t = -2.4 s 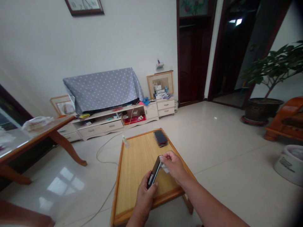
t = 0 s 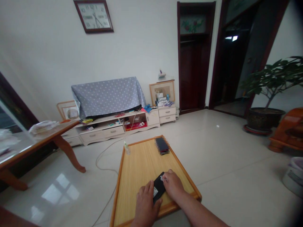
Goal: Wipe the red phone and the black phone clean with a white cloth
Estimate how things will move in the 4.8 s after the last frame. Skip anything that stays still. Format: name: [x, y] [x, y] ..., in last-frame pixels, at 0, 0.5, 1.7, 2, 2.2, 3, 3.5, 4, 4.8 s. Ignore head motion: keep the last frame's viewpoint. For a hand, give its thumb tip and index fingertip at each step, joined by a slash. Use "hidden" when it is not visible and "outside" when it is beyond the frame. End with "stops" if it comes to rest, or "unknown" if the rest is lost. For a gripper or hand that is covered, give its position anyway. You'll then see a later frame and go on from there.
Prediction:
black phone: [159, 187] [159, 186] [157, 188] [157, 188] [154, 191] [153, 190] [152, 191] [156, 188] [154, 190]
white cloth: [163, 178] [163, 178] [155, 188] [155, 185] [161, 179] [159, 181] [154, 184] [147, 193] [160, 179]
left hand: [159, 201]/[153, 183] [157, 199]/[154, 183] [153, 187]/[152, 186] [152, 191]/[151, 186] [149, 198]/[147, 187] [149, 205]/[145, 188] [149, 204]/[143, 187] [146, 202]/[142, 186] [150, 204]/[143, 187]
right hand: [166, 179]/[164, 181] [166, 179]/[164, 183] [154, 184]/[154, 183] [158, 182]/[159, 181] [164, 178]/[164, 178] [157, 189]/[156, 188] [152, 192]/[151, 188] [146, 197]/[144, 191] [158, 187]/[158, 182]

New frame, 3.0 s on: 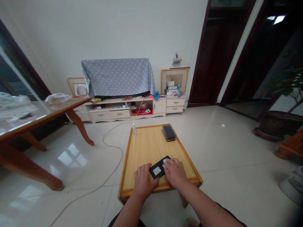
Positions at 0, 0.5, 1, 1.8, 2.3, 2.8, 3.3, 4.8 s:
white cloth: [166, 162] [161, 163] [154, 169] [167, 160] [163, 166] [158, 163] [165, 166] [164, 161]
right hand: [164, 168]/[162, 167] [160, 170]/[157, 166] [154, 172]/[151, 168] [166, 166]/[164, 162] [164, 170]/[161, 167] [158, 167]/[155, 163] [166, 170]/[163, 170] [163, 167]/[160, 165]

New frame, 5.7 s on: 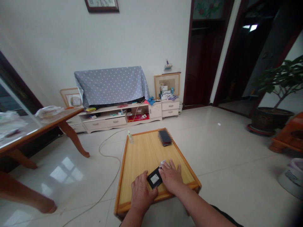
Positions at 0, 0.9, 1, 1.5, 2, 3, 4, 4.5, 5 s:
white cloth: [162, 165] [167, 167] [162, 175] [163, 176] [156, 181] [158, 164] [166, 172] [156, 179] [153, 178]
right hand: [161, 170]/[159, 166] [165, 173]/[163, 171] [162, 179]/[159, 177] [164, 181]/[162, 177] [157, 183]/[153, 183] [156, 170]/[154, 168] [165, 180]/[163, 175] [157, 185]/[155, 180] [154, 182]/[151, 177]

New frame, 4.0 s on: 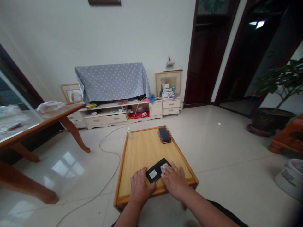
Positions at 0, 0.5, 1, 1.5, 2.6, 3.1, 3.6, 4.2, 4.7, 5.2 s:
white cloth: [164, 168] [154, 175] [151, 173] [155, 166] [165, 160] [165, 161] [169, 152] [163, 162] [159, 164] [159, 163]
right hand: [163, 175]/[161, 171] [155, 180]/[153, 175] [152, 177]/[150, 173] [156, 172]/[153, 168] [169, 159]/[167, 161] [170, 160]/[169, 161] [173, 152]/[172, 154] [167, 158]/[165, 158] [160, 161]/[158, 164] [161, 160]/[159, 163]

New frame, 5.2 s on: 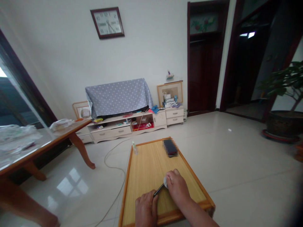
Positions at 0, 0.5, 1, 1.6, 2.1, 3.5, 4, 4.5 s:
black phone: [161, 187] [161, 187] [161, 187] [161, 187] [162, 186] [164, 183] [164, 183] [167, 184]
white cloth: [166, 182] [166, 178] [167, 177] [165, 179] [169, 175] [154, 192] [159, 188] [177, 169]
right hand: [168, 178]/[166, 183] [167, 176]/[166, 182] [169, 175]/[167, 177] [168, 178]/[166, 180] [170, 173]/[168, 176] [157, 189]/[158, 194] [162, 183]/[161, 188] [177, 163]/[177, 170]

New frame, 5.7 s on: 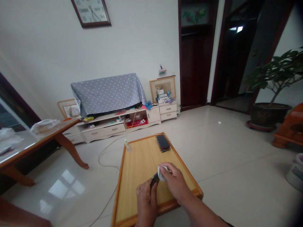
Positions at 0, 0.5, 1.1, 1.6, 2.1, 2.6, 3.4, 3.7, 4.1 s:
white cloth: [162, 173] [158, 176] [162, 173] [160, 174] [163, 173] [159, 174] [165, 164] [160, 172] [158, 174]
right hand: [160, 169]/[157, 169] [161, 169]/[158, 168] [162, 169]/[159, 168] [161, 169]/[159, 168] [162, 168]/[158, 175] [159, 175]/[158, 176] [167, 166]/[167, 171] [163, 172]/[160, 172] [159, 173]/[158, 175]

